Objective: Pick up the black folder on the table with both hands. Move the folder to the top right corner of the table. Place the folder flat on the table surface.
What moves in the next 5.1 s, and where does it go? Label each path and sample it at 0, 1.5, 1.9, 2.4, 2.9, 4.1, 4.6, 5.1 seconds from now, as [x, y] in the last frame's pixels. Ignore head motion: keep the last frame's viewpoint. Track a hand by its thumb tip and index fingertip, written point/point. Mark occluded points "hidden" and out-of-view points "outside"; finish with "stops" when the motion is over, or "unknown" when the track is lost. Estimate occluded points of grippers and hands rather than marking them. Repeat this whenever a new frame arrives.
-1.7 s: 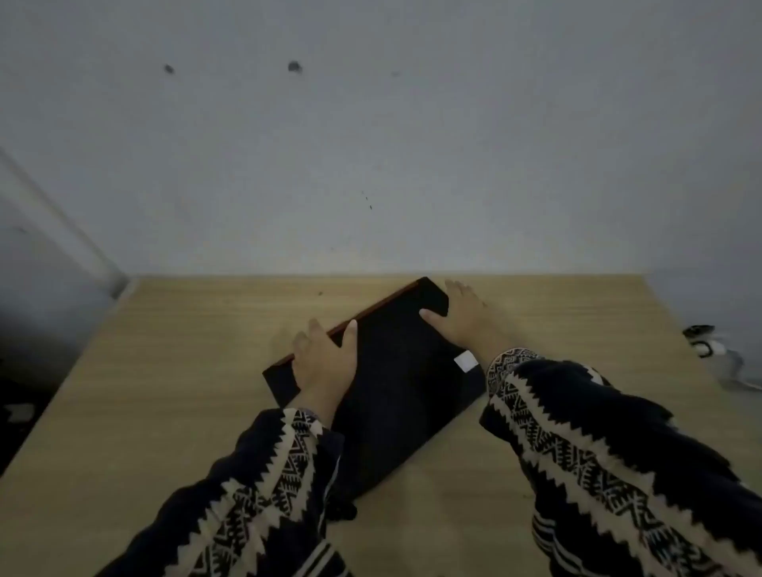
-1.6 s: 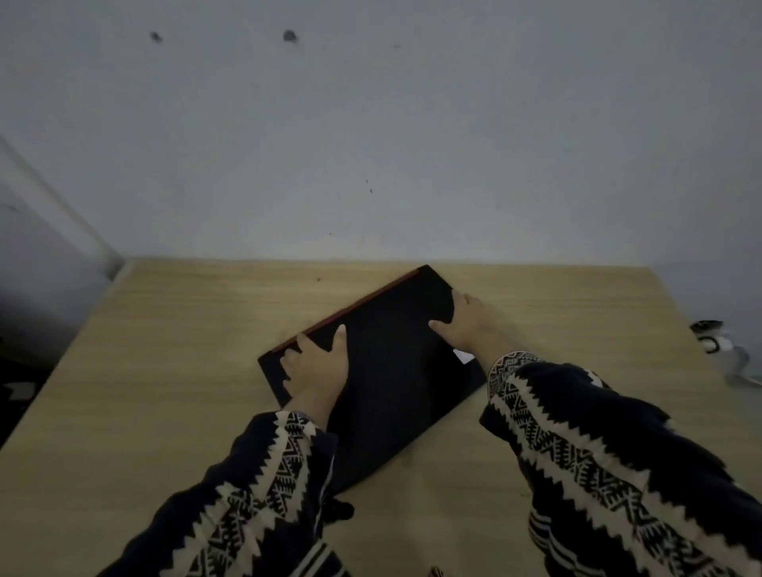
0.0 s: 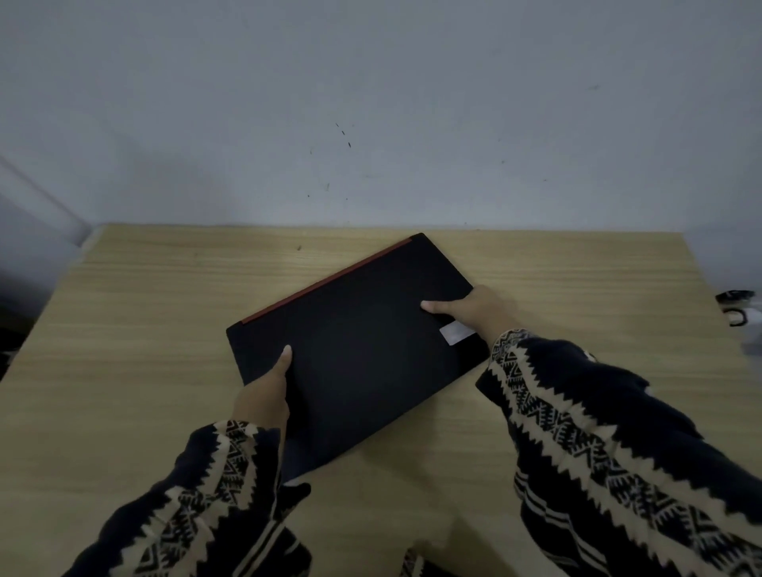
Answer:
black laptop-like folder with red edge and white sticker: [357, 347] [332, 328] [348, 311] [478, 312] [574, 315] [624, 294] stops
left hand: [293, 345]/[295, 367] [230, 301]/[238, 319] [252, 278]/[258, 306] [372, 286]/[366, 320] [466, 288]/[454, 323] [527, 274]/[519, 314] [520, 278]/[510, 315] [522, 284]/[516, 306]
right hand: [419, 304]/[451, 308] [464, 319]/[476, 336] [490, 319]/[501, 337] [614, 311]/[615, 342] [697, 315]/[690, 351] [738, 294]/[735, 334] [730, 286]/[730, 325] [733, 290]/[732, 329]

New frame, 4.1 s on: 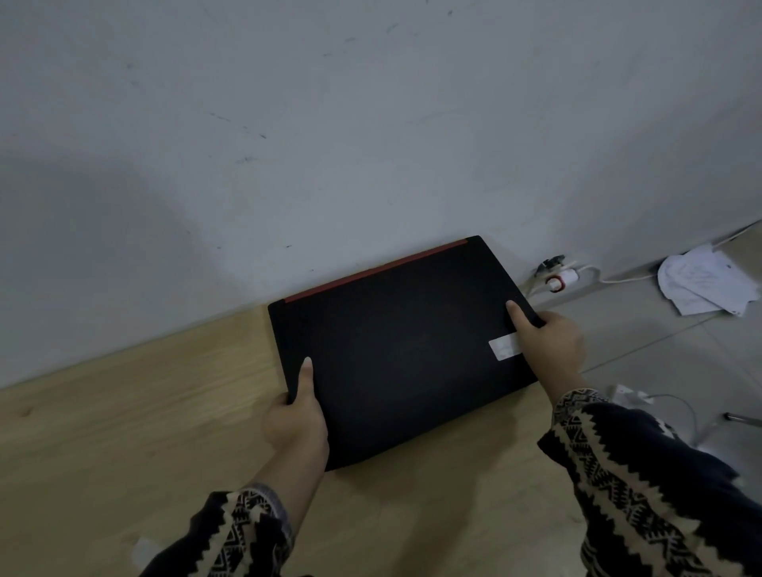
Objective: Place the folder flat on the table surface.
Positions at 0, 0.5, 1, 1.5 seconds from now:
left hand: [303, 356]/[309, 405] [304, 359]/[305, 406] [310, 363]/[309, 392] [303, 357]/[293, 376]
right hand: [512, 301]/[525, 337] [505, 293]/[520, 328] [509, 296]/[524, 331] [506, 299]/[522, 320]

